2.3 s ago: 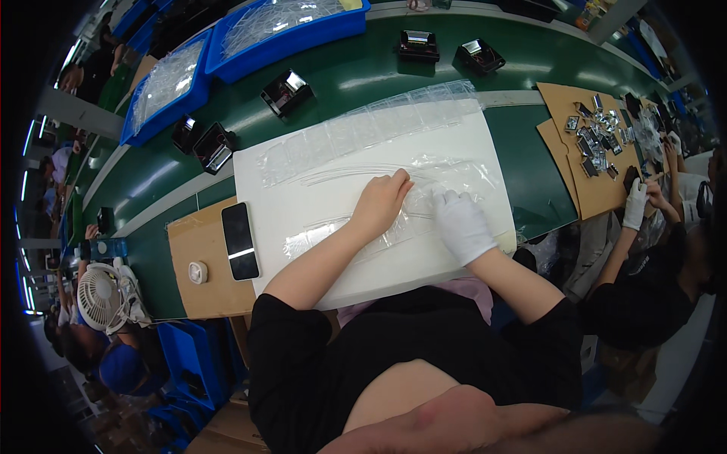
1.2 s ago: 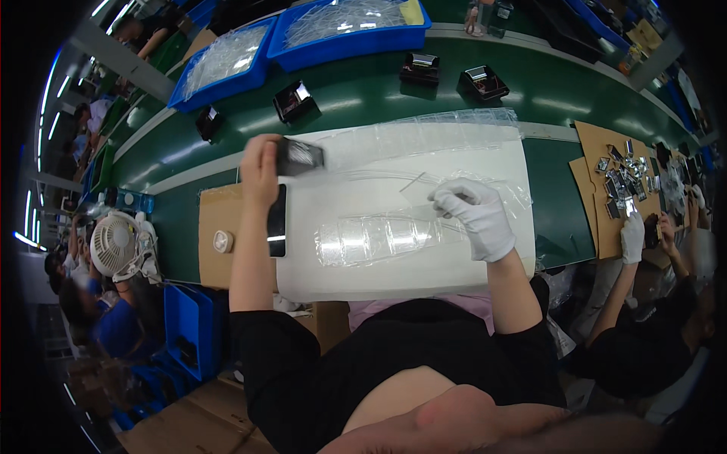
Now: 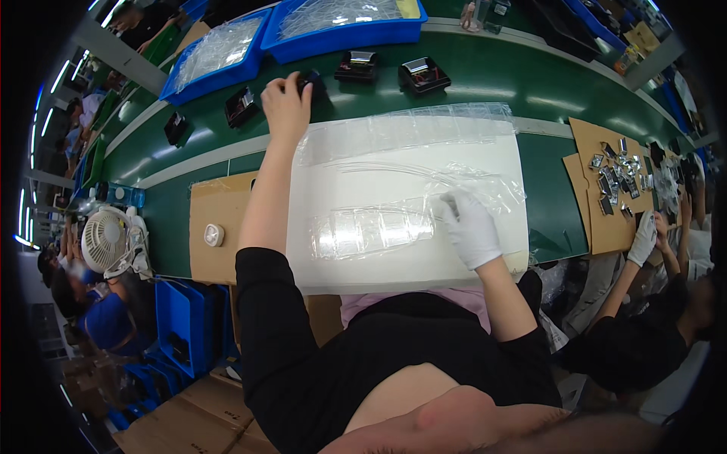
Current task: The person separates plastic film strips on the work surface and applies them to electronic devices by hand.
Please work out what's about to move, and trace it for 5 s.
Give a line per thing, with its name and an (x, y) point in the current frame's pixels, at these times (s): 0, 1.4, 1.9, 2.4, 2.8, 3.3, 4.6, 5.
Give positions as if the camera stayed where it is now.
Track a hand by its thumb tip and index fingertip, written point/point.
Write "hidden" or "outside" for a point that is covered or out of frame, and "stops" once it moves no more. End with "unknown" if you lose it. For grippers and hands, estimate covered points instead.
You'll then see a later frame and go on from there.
black electronic device: (309, 86) (138, 154) stops
black electronic device: (357, 67) (357, 67) (291, 96) (366, 186) (383, 181) (418, 144) (225, 115) (225, 115)
black electronic device: (424, 76) (424, 76) (424, 76) (424, 76) (424, 76) (424, 76) (227, 107) (275, 117)
clear plastic film strip: (392, 227) (392, 227) (392, 227) (392, 227) (392, 227) (392, 227) (374, 220) (376, 208)
small clear plastic panel: hidden (516, 184) (470, 145) (394, 176) (398, 185) (434, 163) hidden hidden
left hand: (315, 85)/(305, 81) (401, 170)/(396, 152) (287, 97)/(288, 94) (331, 129)/(357, 147) (352, 126)/(375, 145) (388, 100)/(402, 114) (245, 121)/(236, 106) (273, 131)/(272, 128)
right hand: (445, 209)/(445, 197) (518, 196)/(507, 196) (467, 159)/(464, 153) (397, 184)/(395, 181) (409, 187)/(413, 191) (433, 176)/(433, 180) (422, 220)/(434, 195) (420, 216)/(434, 189)

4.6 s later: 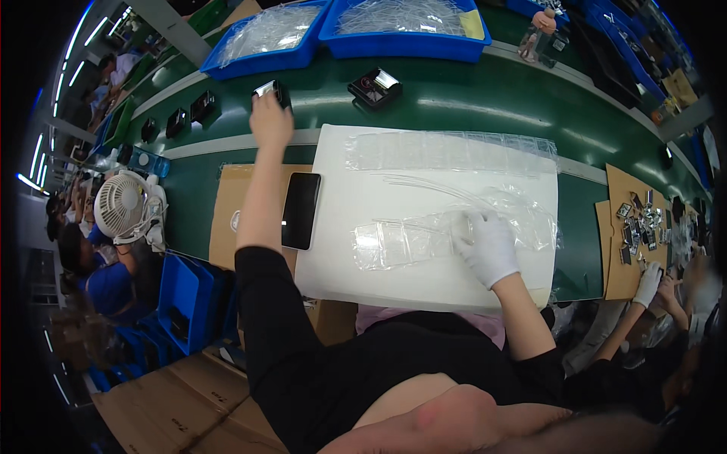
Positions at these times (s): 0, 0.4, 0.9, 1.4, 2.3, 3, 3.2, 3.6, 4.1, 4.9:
black electronic device: (273, 95) (324, 114) (304, 117) (358, 151) (358, 151) (414, 176) (430, 198) (443, 207) (428, 113) (378, 113)
clear plastic film strip: (423, 238) (428, 228) (420, 238) (450, 234) (456, 241) (477, 252) (477, 252) (477, 252) (477, 252) (459, 239)
small clear plastic panel: hidden hidden hidden (455, 222) (565, 211) (483, 203) (473, 208) (461, 216) hidden hidden
left hand: (288, 113)/(281, 96) (318, 129)/(317, 125) (323, 135)/(313, 120) (437, 215)/(435, 206) (441, 222)/(438, 213) (379, 160)/(385, 146) (399, 169)/(421, 171) (411, 173)/(431, 182) (434, 126)/(423, 102) (438, 249)/(435, 240)
right hand: (458, 241)/(472, 219) (457, 238)/(473, 213) (455, 238)/(469, 213) (457, 232)/(472, 211) (566, 226)/(556, 222) (482, 211)/(482, 198) (476, 213)/(476, 203) (468, 219)/(467, 212) (464, 235)/(463, 225) (450, 246)/(464, 217)

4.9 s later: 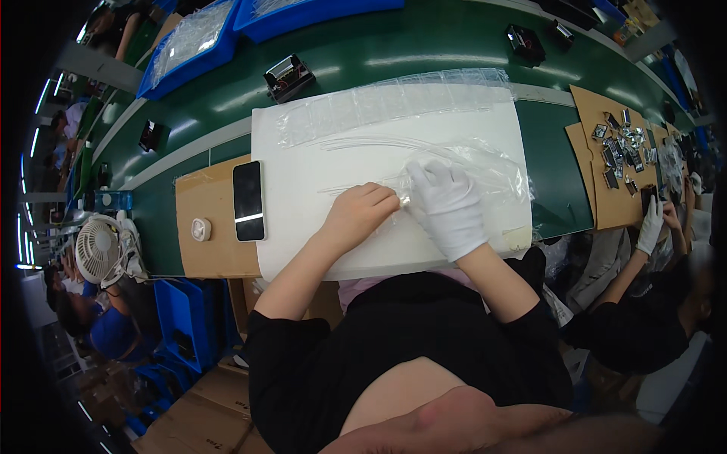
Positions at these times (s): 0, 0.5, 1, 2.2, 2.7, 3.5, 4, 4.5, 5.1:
black electronic device: (525, 43) (525, 43) (525, 43) (525, 43) (525, 43) (525, 43) (525, 43) (525, 43) (324, 39)
clear plastic film strip: (403, 199) (412, 203) (429, 198) (411, 185) (406, 177) (408, 178) (419, 170) stops
small clear plastic panel: hidden hidden hidden hidden hidden hidden (438, 176) (520, 162) (501, 135)
left hand: (400, 208)/(396, 198) (412, 230)/(406, 206) (403, 208)/(407, 195) (378, 193)/(376, 181) (369, 206)/(372, 195) (357, 151)/(358, 127) (393, 165)/(405, 146) (394, 172)/(407, 154) (314, 57)/(311, 52)
right hand: (413, 202)/(424, 168) (426, 205)/(429, 191) (438, 254)/(434, 238) (404, 234)/(397, 206) (388, 237)/(381, 203) (433, 195)/(431, 171) (448, 179)/(450, 159) (523, 156)/(517, 156) (498, 136)/(494, 130)

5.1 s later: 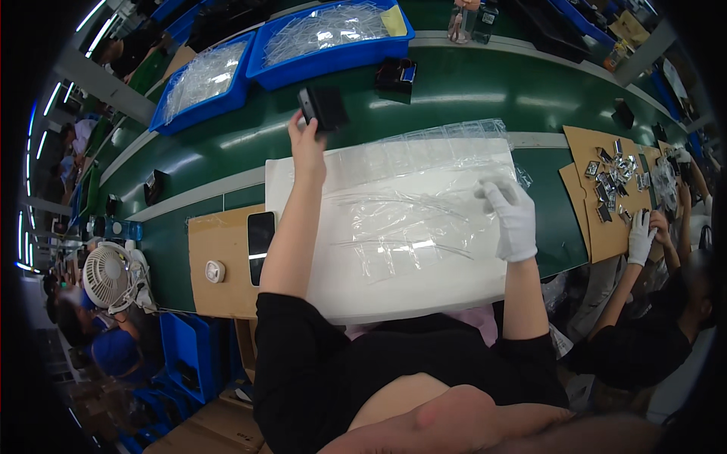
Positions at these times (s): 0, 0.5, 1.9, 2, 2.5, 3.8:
black electronic device: (324, 110) (373, 192) (264, 132) stops
black electronic device: (395, 75) (395, 75) (395, 75) (395, 75) (330, 115) (401, 246)
small clear plastic panel: (486, 187) (397, 191) hidden hidden hidden hidden
small clear plastic panel: hidden hidden (519, 204) (511, 209) (463, 195) (416, 228)
left hand: (312, 118)/(309, 113) (345, 167)/(376, 174) (381, 169)/(382, 152) (316, 114)/(318, 90) (334, 138)/(330, 127) (381, 166)/(390, 185)
right hand: (483, 189)/(479, 182) (404, 192)/(401, 195) (520, 203)/(517, 202) (516, 208)/(514, 205) (469, 201)/(467, 194) (421, 243)/(420, 235)

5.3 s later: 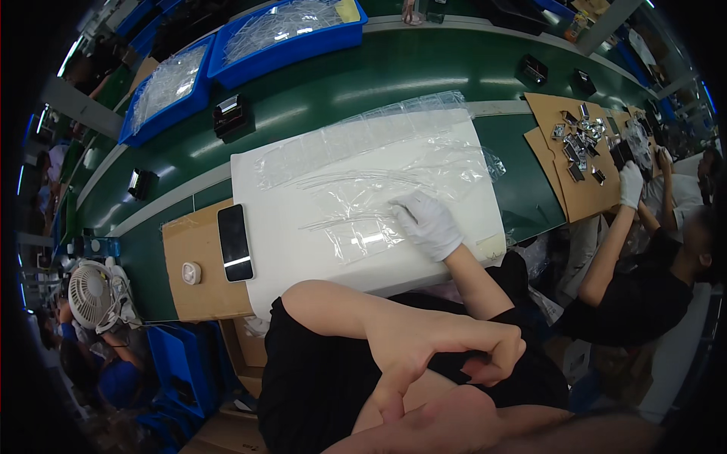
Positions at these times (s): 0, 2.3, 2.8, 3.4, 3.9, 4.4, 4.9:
black electronic device: (532, 72) (532, 72) (532, 72) (532, 72) (532, 72) (532, 72) (350, 72)
clear plastic film strip: (381, 210) (364, 207) (369, 206) (378, 201) (379, 198) (391, 193) (391, 193)
small clear plastic panel: hidden (375, 224) (381, 217) (441, 189) (469, 179) (491, 181) (481, 193)
left hand: (377, 420)/(464, 371) (329, 203)/(328, 183) (331, 201)/(330, 180) (330, 200)/(330, 181) (334, 207)/(338, 192) (344, 152)/(352, 138) (341, 100)/(345, 76)
right hand: (397, 212)/(396, 205) (382, 223)/(385, 202) (386, 220)/(382, 199) (448, 175)/(443, 175) (466, 170)/(460, 169) (496, 176)/(490, 179) (483, 196)/(482, 192)

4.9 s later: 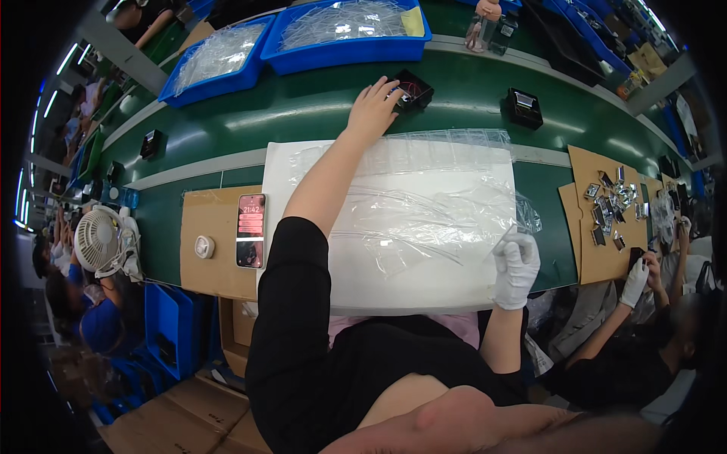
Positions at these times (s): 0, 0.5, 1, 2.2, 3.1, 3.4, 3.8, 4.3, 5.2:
black electronic device: (411, 93) (374, 93) (332, 257) (391, 263) (318, 116) (292, 130) stops
black electronic device: (524, 108) (524, 108) (524, 108) (524, 108) (524, 108) (524, 108) (524, 108) (524, 108) (302, 107)
clear plastic film strip: (432, 221) (432, 221) (432, 221) (432, 221) (432, 221) (432, 221) (409, 224) (383, 197) hidden
small clear plastic panel: (508, 241) (462, 247) (434, 215) (410, 235) hidden hidden hidden hidden hidden
small clear plastic panel: (391, 255) (391, 255) (391, 255) (391, 255) (391, 255) (387, 255) (383, 241) (465, 229) (478, 217)
left hand: (392, 112)/(401, 90) (406, 105)/(371, 66) (405, 253)/(384, 202) (405, 262)/(389, 201) (327, 126)/(304, 91) (374, 226)/(366, 217) (376, 210)/(377, 221) (311, 172)/(312, 172) (306, 119)/(300, 110)
right hand: (508, 245)/(509, 240) (464, 246)/(464, 241) (433, 215)/(435, 215) (422, 231)/(428, 240) (407, 243)/(415, 217) (393, 264)/(388, 230) (390, 262)/(385, 225) (471, 228)/(474, 216) (481, 223)/(483, 210)

